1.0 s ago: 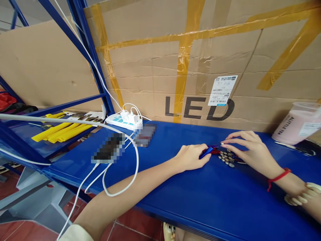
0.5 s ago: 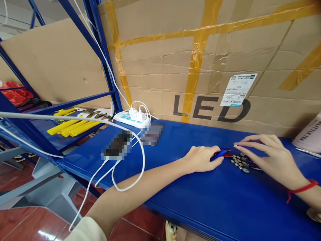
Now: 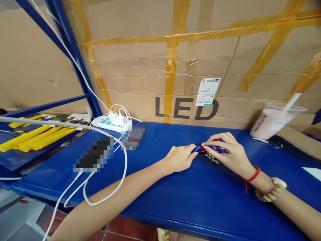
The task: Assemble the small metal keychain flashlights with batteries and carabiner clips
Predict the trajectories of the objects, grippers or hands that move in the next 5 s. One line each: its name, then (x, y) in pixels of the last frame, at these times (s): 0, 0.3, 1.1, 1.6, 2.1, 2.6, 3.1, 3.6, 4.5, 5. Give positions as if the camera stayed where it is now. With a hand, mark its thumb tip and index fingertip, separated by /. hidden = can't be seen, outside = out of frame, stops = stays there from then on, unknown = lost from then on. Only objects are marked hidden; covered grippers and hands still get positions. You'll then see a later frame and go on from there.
right hand: (207, 147)/(205, 145) (206, 149)/(204, 148) (205, 148)/(202, 149) (204, 154)/(201, 152) (210, 144)/(206, 144) (208, 153)/(211, 155) (206, 155)/(205, 157) (207, 154)/(207, 154) (206, 158)/(202, 158) (199, 164)/(197, 164)

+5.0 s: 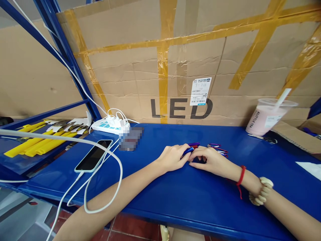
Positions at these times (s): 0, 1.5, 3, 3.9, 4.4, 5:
blue flashlight body: (188, 151) (187, 150) hidden (189, 148) (192, 155) (194, 159)
silver button battery: (190, 161) (193, 149) hidden hidden hidden hidden
right hand: (191, 163)/(190, 162) (195, 150)/(193, 150) unknown

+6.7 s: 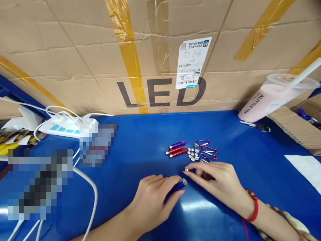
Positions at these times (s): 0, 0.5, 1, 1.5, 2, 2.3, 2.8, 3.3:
blue flashlight body: (177, 187) (178, 187) (180, 190) (179, 189) (177, 182) (179, 183) (183, 191) (184, 194)
silver flashlight end cap: hidden hidden hidden (196, 154) (191, 172) (190, 181) (191, 192) (191, 194)
silver button battery: (187, 170) (183, 183) hidden hidden hidden hidden hidden hidden
left hand: (181, 189)/(181, 182) (181, 191)/(184, 182) (183, 193)/(184, 185) (184, 193)/(182, 186) (179, 187)/(181, 177) (179, 187)/(183, 177) (181, 193)/(188, 188) (181, 195)/(188, 188)
right hand: (189, 173)/(187, 171) (192, 192)/(186, 187) (200, 163)/(197, 159) (201, 157)/(197, 158) (196, 172)/(192, 172) (194, 180)/(192, 184) (188, 191)/(193, 191) (187, 194)/(193, 196)

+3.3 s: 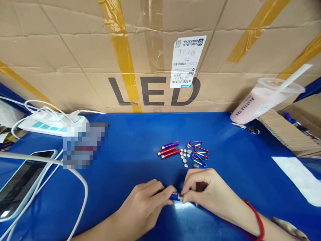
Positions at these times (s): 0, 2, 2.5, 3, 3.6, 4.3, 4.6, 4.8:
blue flashlight body: (173, 197) hidden (170, 191) (170, 193) (170, 196) (166, 191) (167, 191) (168, 194)
silver flashlight end cap: (181, 197) hidden (178, 190) (178, 192) (180, 195) (175, 190) (177, 192) (178, 195)

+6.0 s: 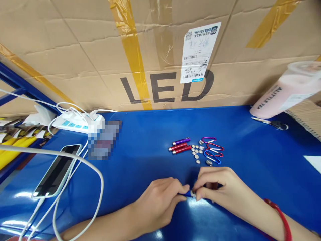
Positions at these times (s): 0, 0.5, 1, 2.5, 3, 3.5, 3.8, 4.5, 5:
blue flashlight body: (186, 193) (188, 194) (185, 189) (182, 185) (182, 186) (183, 186) (184, 190) (186, 190) (188, 195)
silver flashlight end cap: (193, 193) (193, 194) (191, 190) (190, 184) (190, 185) (190, 185) (191, 190) (192, 191) (193, 195)
left hand: (184, 195)/(186, 198) (179, 193)/(188, 195) (177, 190)/(191, 181) (180, 188)/(189, 182) (180, 191)/(190, 182) (181, 191)/(190, 181) (182, 193)/(189, 191) (179, 192)/(193, 183) (182, 193)/(185, 198)
right hand: (192, 191)/(194, 198) (194, 189)/(195, 205) (192, 186)/(194, 201) (200, 183)/(193, 183) (205, 184)/(194, 185) (205, 183)/(195, 187) (200, 185)/(195, 192) (190, 189)/(193, 192) (193, 192)/(194, 200)

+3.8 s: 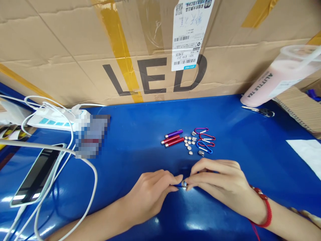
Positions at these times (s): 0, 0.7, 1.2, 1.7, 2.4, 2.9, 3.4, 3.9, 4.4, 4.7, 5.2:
blue flashlight body: (177, 184) (178, 184) (180, 189) (180, 187) (179, 185) (176, 181) (164, 172) (161, 166) (160, 178) (159, 173) (161, 177)
blue carabiner clip: (204, 147) (204, 147) (204, 147) (204, 147) (204, 147) (204, 147) (204, 147) (204, 146) (204, 150) (178, 172) (176, 176)
silver flashlight end cap: (184, 184) (184, 184) (186, 188) (184, 187) (184, 183) (183, 179) (174, 166) (171, 162) (168, 179) (161, 167) (166, 174)
left hand: (175, 187)/(182, 184) (172, 186)/(186, 176) (175, 187)/(178, 192) (169, 185)/(181, 184) (176, 188)/(181, 183) (175, 182)/(180, 176) (168, 172)/(173, 164) (165, 168)/(169, 159) (171, 172)/(162, 174) (174, 173)/(167, 165) (170, 173)/(166, 160)
right hand: (193, 178)/(188, 185) (182, 182)/(186, 185) (185, 185)/(187, 192) (187, 181)/(187, 194) (185, 181)/(188, 191) (186, 181)/(187, 182) (198, 153)/(200, 143) (206, 151)/(208, 151) (202, 150)/(202, 152) (188, 175)/(183, 176) (183, 182)/(172, 165)

